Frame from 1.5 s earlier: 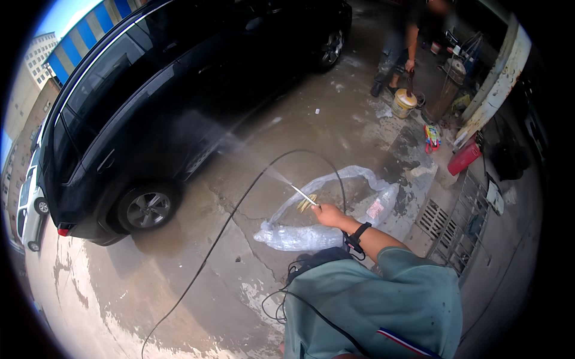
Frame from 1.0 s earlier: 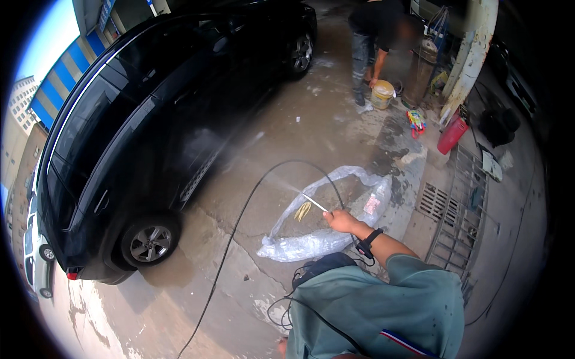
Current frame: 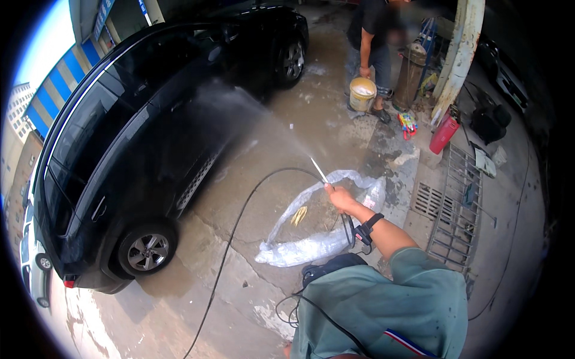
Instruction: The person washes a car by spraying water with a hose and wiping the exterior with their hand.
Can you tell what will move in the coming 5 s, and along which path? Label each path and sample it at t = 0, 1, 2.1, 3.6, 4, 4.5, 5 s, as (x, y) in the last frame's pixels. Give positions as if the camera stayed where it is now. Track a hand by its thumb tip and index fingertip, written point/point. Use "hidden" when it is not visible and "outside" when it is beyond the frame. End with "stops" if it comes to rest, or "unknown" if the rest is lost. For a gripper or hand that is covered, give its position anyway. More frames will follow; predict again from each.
black hose with metal spray nozzle: (323, 178) (325, 97) (352, 95) (373, 144) (382, 151) (399, 124) (392, 105)
left hand: (284, 333)/(289, 335) (276, 314)/(280, 317) (279, 314)/(282, 317) (330, 259)/(319, 256) (365, 228)/(360, 228) (378, 194)/(371, 200) (396, 161)/(391, 168)
right hand: (327, 184)/(331, 197) (324, 98)/(323, 110) (350, 100)/(347, 105) (371, 144)/(370, 152) (391, 145)/(393, 153) (406, 120)/(408, 124) (396, 101)/(399, 103)

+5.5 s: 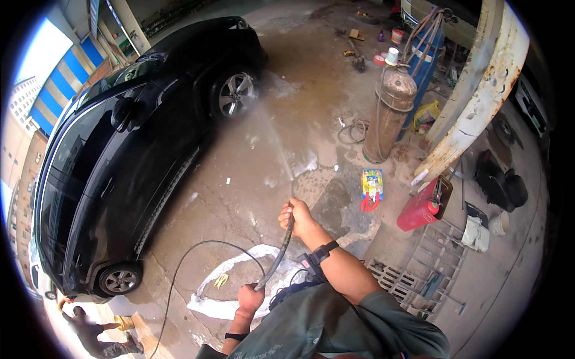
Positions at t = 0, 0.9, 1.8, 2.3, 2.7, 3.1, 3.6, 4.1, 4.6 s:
black hose with metal spray nozzle: (292, 198) (310, 108) (314, 85) (329, 78) (320, 68) (293, 49) (268, 48) (280, 47) (265, 33)
left hand: (263, 284)/(260, 287) (295, 188)/(292, 200) (301, 161)/(297, 171) (314, 146)/(310, 158) (308, 127)/(306, 139) (286, 102)/(284, 113) (275, 96)/(275, 106) (277, 80)/(277, 88) (276, 73)/(276, 82)
right hand: (292, 197)/(288, 205) (309, 108)/(308, 111) (312, 87)/(311, 88) (327, 81)/(328, 81) (320, 71)/(320, 71) (295, 51)/(294, 51) (269, 46)/(269, 47) (281, 49)/(280, 49) (266, 33)/(267, 34)

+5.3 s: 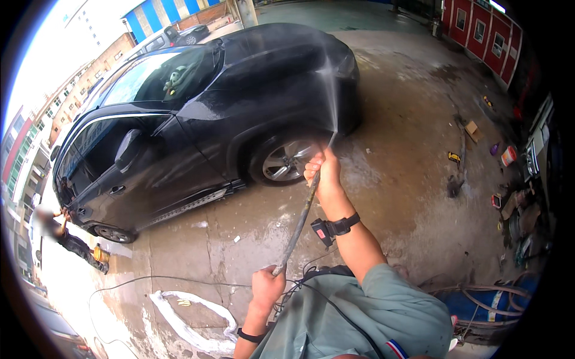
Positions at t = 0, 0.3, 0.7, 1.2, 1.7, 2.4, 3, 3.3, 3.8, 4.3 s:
black hose with metal spray nozzle: (329, 148) (350, 156) (332, 181) (280, 202) (274, 189) (315, 210) (305, 209) (299, 211) (297, 207) (290, 202)
left hand: (284, 264)/(278, 273) (293, 266)/(288, 272) (286, 276)/(282, 285) (266, 291)/(264, 299) (268, 342)/(262, 342) (266, 343)/(264, 344) (284, 354)/(283, 355) (289, 351)/(287, 352) (284, 352)/(284, 353) (284, 349)/(283, 350)
right hand: (329, 146)/(321, 155) (351, 154)/(345, 161) (336, 179)/(331, 187) (281, 199)/(279, 208) (274, 188)/(278, 197) (316, 211)/(322, 218) (306, 209)/(314, 217) (299, 211)/(306, 219) (297, 209)/(304, 217) (291, 203)/(299, 212)

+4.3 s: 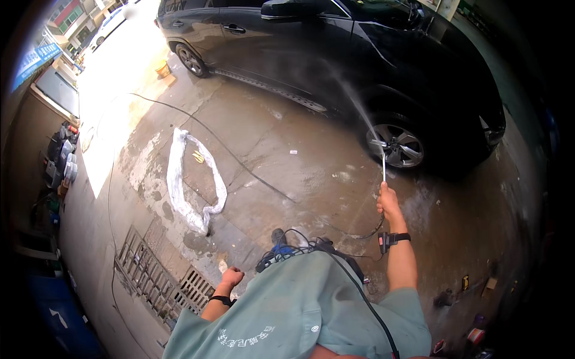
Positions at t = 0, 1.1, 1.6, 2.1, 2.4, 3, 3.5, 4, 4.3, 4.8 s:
black hose with metal spray nozzle: (385, 180) (411, 195) (407, 214) (417, 229) (412, 230) (402, 224) (393, 223) (392, 205) (403, 212) (392, 211)
left hand: (242, 273)/(239, 271) (238, 272)/(235, 270) (232, 267)/(228, 265) (223, 266)/(222, 265) (231, 264)/(227, 262) (228, 271)/(225, 270) (232, 268)/(228, 266) (230, 270)/(226, 267) (234, 269)/(230, 267) (229, 271)/(226, 268)
right hand: (384, 180)/(381, 193) (409, 195)/(400, 202) (408, 214)/(399, 217) (417, 228)/(410, 230) (413, 229)/(408, 230) (402, 223)/(397, 228) (389, 225)/(388, 229) (391, 205)/(386, 214) (402, 210)/(396, 217) (391, 211)/(386, 217)

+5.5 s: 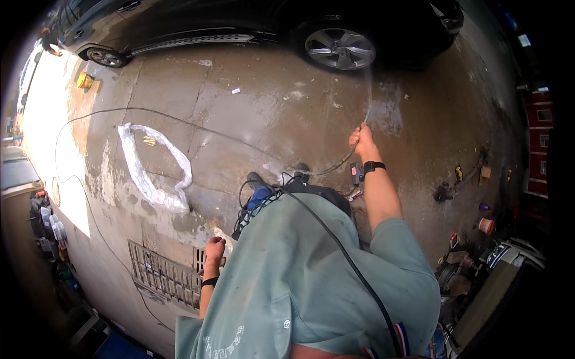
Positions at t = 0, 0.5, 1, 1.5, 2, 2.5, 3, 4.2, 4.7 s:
black hose with metal spray nozzle: (364, 123) (345, 105) (312, 94) (276, 101) (203, 96) (166, 149) (132, 159) (99, 171) (87, 153)
left hand: (224, 239)/(220, 238) (223, 252)/(221, 253) (209, 255)/(213, 256) (202, 260)/(208, 264) (180, 267)/(186, 268) (149, 272)/(153, 273) (136, 268)/(139, 268) (107, 244)/(110, 245) (96, 228)/(96, 227)
right hand: (364, 121)/(359, 129) (344, 104)/(341, 114) (311, 94)/(309, 105) (273, 112)/(273, 114) (203, 103)/(201, 107) (168, 148)/(165, 157) (132, 158)/(132, 166) (99, 169)/(100, 177) (87, 153)/(89, 161)

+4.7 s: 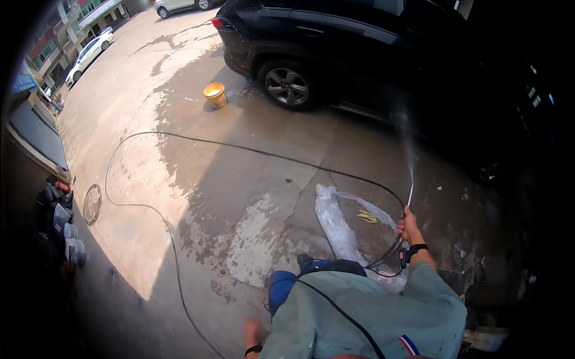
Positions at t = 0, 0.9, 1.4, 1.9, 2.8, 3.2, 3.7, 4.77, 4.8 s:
black hose with metal spray nozzle: (408, 205) (374, 203) (371, 150) (385, 103) (346, 134) (355, 91) (364, 68) (353, 46) (353, 43)
left hand: (257, 321)/(256, 319) (216, 257)/(213, 256) (212, 221)/(211, 222) (216, 199)/(216, 200) (209, 203)/(210, 204) (212, 189)/(214, 187) (217, 185)/(215, 187) (216, 184)/(213, 189) (216, 186)/(212, 191)
right hand: (409, 205)/(404, 216) (371, 204)/(367, 217) (372, 152)/(365, 165) (387, 104)/(380, 119) (348, 133)/(344, 150) (355, 90)/(354, 108) (364, 69)/(364, 83) (353, 47)/(356, 63) (353, 44)/(356, 60)

